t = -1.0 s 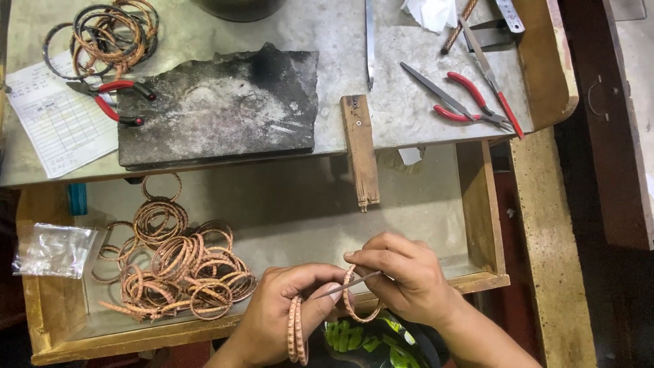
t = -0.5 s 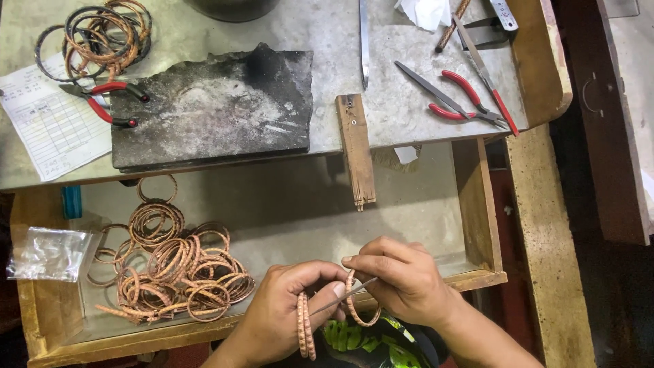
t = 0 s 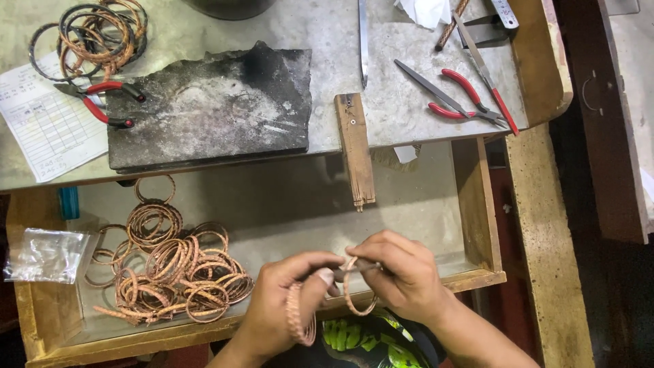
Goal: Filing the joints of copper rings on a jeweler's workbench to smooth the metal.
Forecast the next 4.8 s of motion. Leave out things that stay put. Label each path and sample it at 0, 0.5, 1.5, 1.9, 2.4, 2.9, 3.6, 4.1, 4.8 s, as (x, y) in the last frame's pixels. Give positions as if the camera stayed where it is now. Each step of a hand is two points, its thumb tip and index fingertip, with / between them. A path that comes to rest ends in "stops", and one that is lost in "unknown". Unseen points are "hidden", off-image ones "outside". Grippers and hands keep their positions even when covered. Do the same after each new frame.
thin metal needle file: (353, 270) (380, 238) (349, 245) (313, 249) (268, 255) (371, 227) (358, 249) (357, 219) (335, 211)
twisted copper ring: (360, 287) (339, 263) (313, 259) hidden hidden hidden hidden hidden hidden
twisted copper ring: (304, 314) (298, 314) (273, 309) (266, 305) (271, 280) (322, 250) (335, 247) (329, 242) (339, 265)
twisted copper ring: (295, 315) (291, 318) (266, 312) (260, 309) (270, 284) (281, 290) (310, 304) (324, 305) (320, 316)
left hand: (332, 275)/(346, 264) (318, 275)/(321, 261) (288, 268)/(288, 247) (275, 263)/(283, 253) (278, 243)/(283, 238) (290, 258)/(296, 229) (330, 272)/(330, 258) (338, 275)/(337, 264) (349, 293)/(339, 287)
right hand: (359, 263)/(351, 249) (360, 259)/(354, 250) (338, 262)/(330, 244) (322, 82)/(330, 92) (285, 305)/(283, 282) (350, 254)/(345, 255) (344, 266)/(341, 250) (349, 262)/(346, 262) (343, 265)/(353, 273)

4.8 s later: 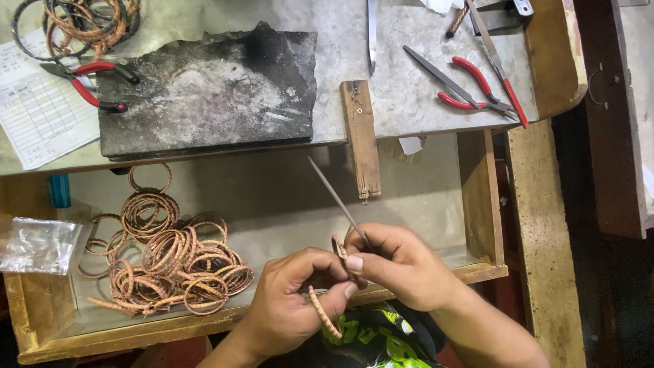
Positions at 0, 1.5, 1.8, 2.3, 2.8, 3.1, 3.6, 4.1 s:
thin metal needle file: (340, 204) hidden (278, 228) (391, 203) (323, 199) (333, 202) (354, 92) (412, 154)
twisted copper ring: (324, 312) (262, 288) (280, 260) (334, 246) (323, 250) (307, 261) hidden hidden
left hand: (353, 289)/(343, 283) (265, 255)/(272, 247) (286, 250)/(282, 230) (315, 281)/(319, 263) (299, 275)/(308, 258) (287, 288)/(288, 271) (245, 267)/(247, 236) (195, 266)/(185, 234)

